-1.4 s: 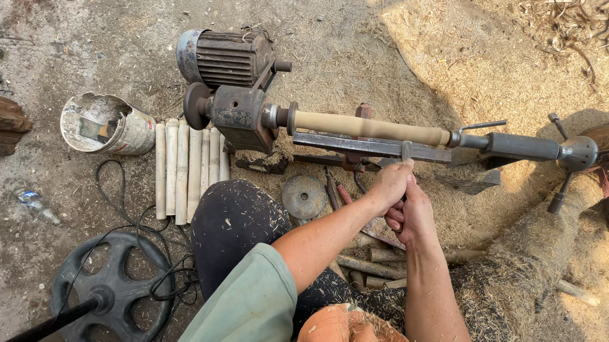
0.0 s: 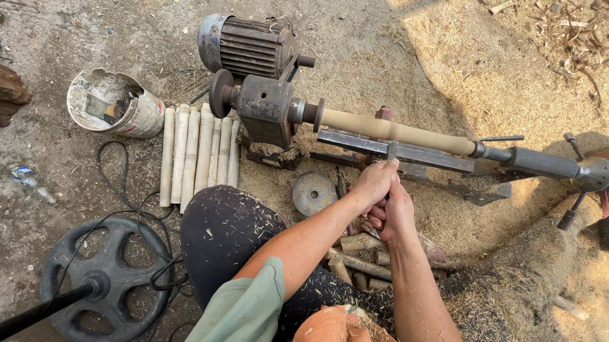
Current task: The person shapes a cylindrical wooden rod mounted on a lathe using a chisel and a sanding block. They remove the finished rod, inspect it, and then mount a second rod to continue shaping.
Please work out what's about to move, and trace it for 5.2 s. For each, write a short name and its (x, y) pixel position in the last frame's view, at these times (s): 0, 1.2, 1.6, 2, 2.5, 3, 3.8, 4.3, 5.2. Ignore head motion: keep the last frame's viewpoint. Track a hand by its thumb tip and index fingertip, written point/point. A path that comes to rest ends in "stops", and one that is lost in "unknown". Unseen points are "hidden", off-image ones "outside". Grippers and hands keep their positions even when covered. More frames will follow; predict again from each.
narrow metal chisel: (391, 165) (358, 157) (346, 153) (340, 152) (333, 150) (331, 207) hidden hidden hidden
wide flat chisel with reddish handle: hidden hidden hidden hidden hidden hidden (360, 214) (336, 174) (336, 176)
left hand: (395, 161)/(396, 182) (362, 153)/(366, 175) (352, 150)/(355, 168) (345, 149)/(347, 164) (338, 141)/(341, 161) (341, 153)/(323, 171) (362, 183)/(348, 197) (353, 149)/(352, 155) (341, 138)/(349, 155)
right hand: (394, 175)/(382, 182) (359, 170)/(348, 178) (348, 164)/(335, 175) (342, 162)/(328, 170) (334, 158)/(322, 170) (330, 211)/(335, 208) (359, 210)/(355, 225) (343, 170)/(332, 176) (342, 155)/(334, 163)

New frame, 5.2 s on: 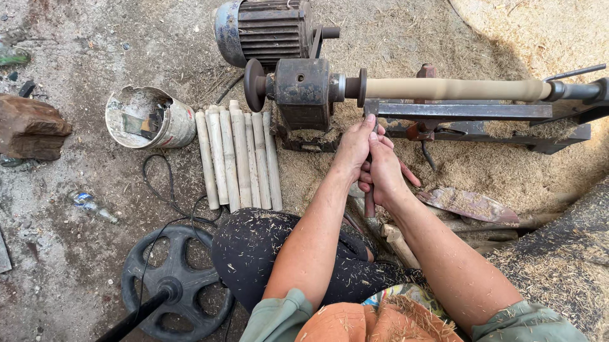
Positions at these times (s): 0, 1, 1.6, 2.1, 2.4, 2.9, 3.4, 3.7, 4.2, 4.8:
wide flat chisel with reddish handle: (370, 157) (371, 158) (380, 161) (389, 160) (402, 159) (418, 157) (435, 156) (452, 158) (475, 155) (481, 159)
left hand: (368, 114)/(381, 132) (375, 114)/(383, 132) (384, 116)/(390, 135) (393, 115)/(400, 130) (404, 115)/(411, 133) (418, 113)/(427, 130) (433, 112)/(443, 130) (451, 111)/(458, 129) (474, 110)/(481, 128) (479, 111)/(486, 130)
right hand: (373, 134)/(365, 144) (377, 137)/(369, 146) (386, 137)/(377, 152) (397, 137)/(387, 148) (410, 134)/(401, 148) (428, 132)/(418, 140) (445, 130)/(436, 144) (464, 132)/(455, 143) (491, 128)/(483, 139) (495, 128)/(487, 143)

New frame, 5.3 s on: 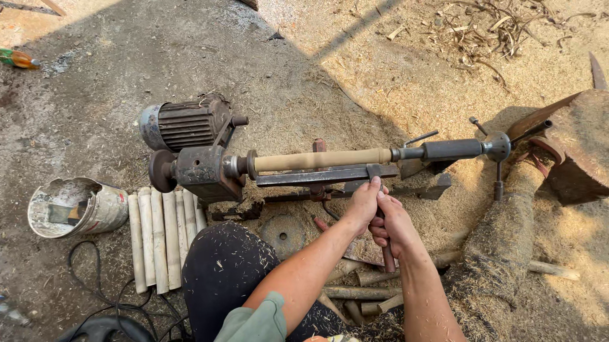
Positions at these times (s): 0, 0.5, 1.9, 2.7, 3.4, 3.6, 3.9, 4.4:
wide flat chisel with reddish handle: (382, 218) (385, 218) (352, 219) (325, 226) (310, 225) (308, 227) (302, 226) (295, 227)
left hand: (376, 177)/(387, 192) (379, 177)/(390, 192) (346, 180)/(357, 195) (320, 185)/(332, 199) (311, 190)/(322, 206) (305, 188)/(318, 202) (299, 186)/(312, 201) (293, 190)/(306, 202)
right hand: (380, 192)/(377, 203) (383, 192)/(379, 203) (349, 195)/(346, 206) (320, 200)/(318, 213) (306, 203)/(300, 215) (302, 204)/(298, 217) (296, 205)/(292, 218) (289, 205)/(285, 220)

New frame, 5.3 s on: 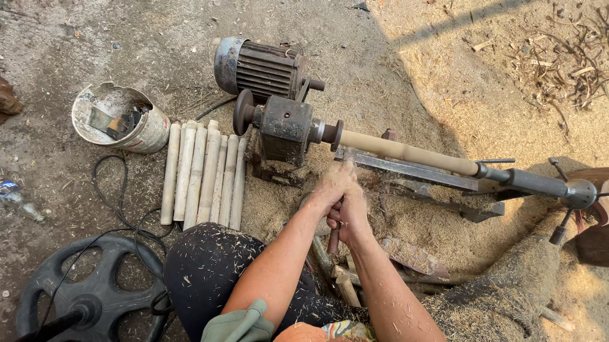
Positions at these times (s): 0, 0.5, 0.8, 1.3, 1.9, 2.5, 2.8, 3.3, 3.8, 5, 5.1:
wide flat chisel with reddish handle: (341, 201) (336, 198) (334, 198) (341, 195) (346, 198) (353, 201) (358, 203) (374, 206) (389, 207) (426, 215) (429, 216)
left hand: (348, 158)/(352, 179) (343, 157)/(348, 175) (341, 157)/(346, 174) (352, 158)/(355, 177) (358, 157)/(360, 180) (367, 162)/(368, 181) (371, 163)/(371, 183) (385, 164)/(384, 185) (394, 168)/(395, 185) (433, 177)/(429, 193) (436, 180)/(432, 197)
right hand: (346, 177)/(337, 190) (343, 174)/(332, 186) (342, 171)/(331, 184) (346, 176)/(338, 188) (353, 179)/(344, 192) (359, 183)/(352, 197) (363, 185)/(356, 199) (378, 186)/(374, 200) (400, 185)/(393, 201) (441, 194)/(431, 210) (443, 196)/(435, 211)

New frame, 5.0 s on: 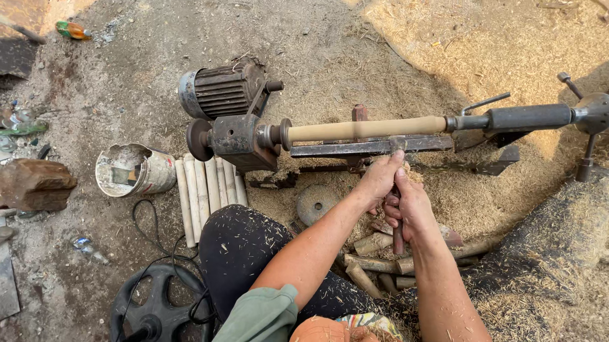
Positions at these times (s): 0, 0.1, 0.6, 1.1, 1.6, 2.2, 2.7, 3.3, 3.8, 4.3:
wide flat chisel with reddish handle: (398, 194) (403, 194) (409, 197) (398, 202) (375, 200) (333, 204) (319, 202) (310, 202) (301, 202) (296, 202)
left hand: (399, 151)/(405, 168) (405, 153)/(410, 172) (412, 158)/(416, 172) (399, 160)/(408, 175) (376, 161)/(387, 177) (330, 168)/(341, 182) (318, 166)/(327, 183) (309, 165)/(317, 181) (296, 166)/(307, 177) (292, 163)/(303, 176)
right hand: (401, 169)/(394, 190) (405, 170)/(399, 190) (406, 173)/(399, 193) (395, 177)/(391, 195) (372, 176)/(366, 193) (331, 182)/(326, 196) (317, 181)/(311, 194) (307, 180)/(304, 194) (302, 182)/(296, 197) (296, 178)/(290, 195)

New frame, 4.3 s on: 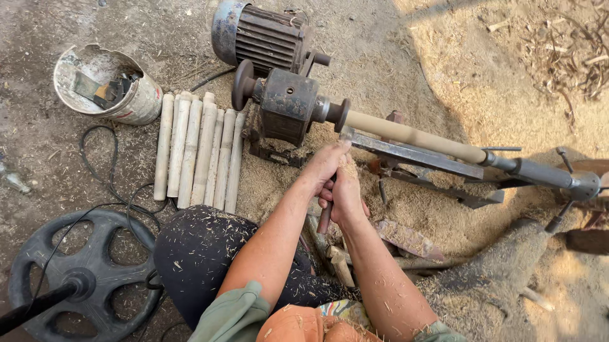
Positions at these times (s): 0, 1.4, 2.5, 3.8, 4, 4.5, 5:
wide flat chisel with reddish handle: (334, 182) (345, 184) (364, 190) (415, 194) (421, 196) (432, 201) (446, 210)
left hand: (346, 141)/(347, 158) (361, 140)/(361, 161) (376, 149)/(377, 163) (423, 153)/(419, 174) (431, 155)/(426, 175) (443, 162)/(437, 181) (459, 172)/(451, 194)
right hand: (343, 158)/(330, 173) (350, 168)/(344, 172) (369, 173)/(363, 178) (428, 172)/(418, 184) (435, 174)/(423, 184) (448, 180)/(437, 188) (461, 188)/(449, 202)

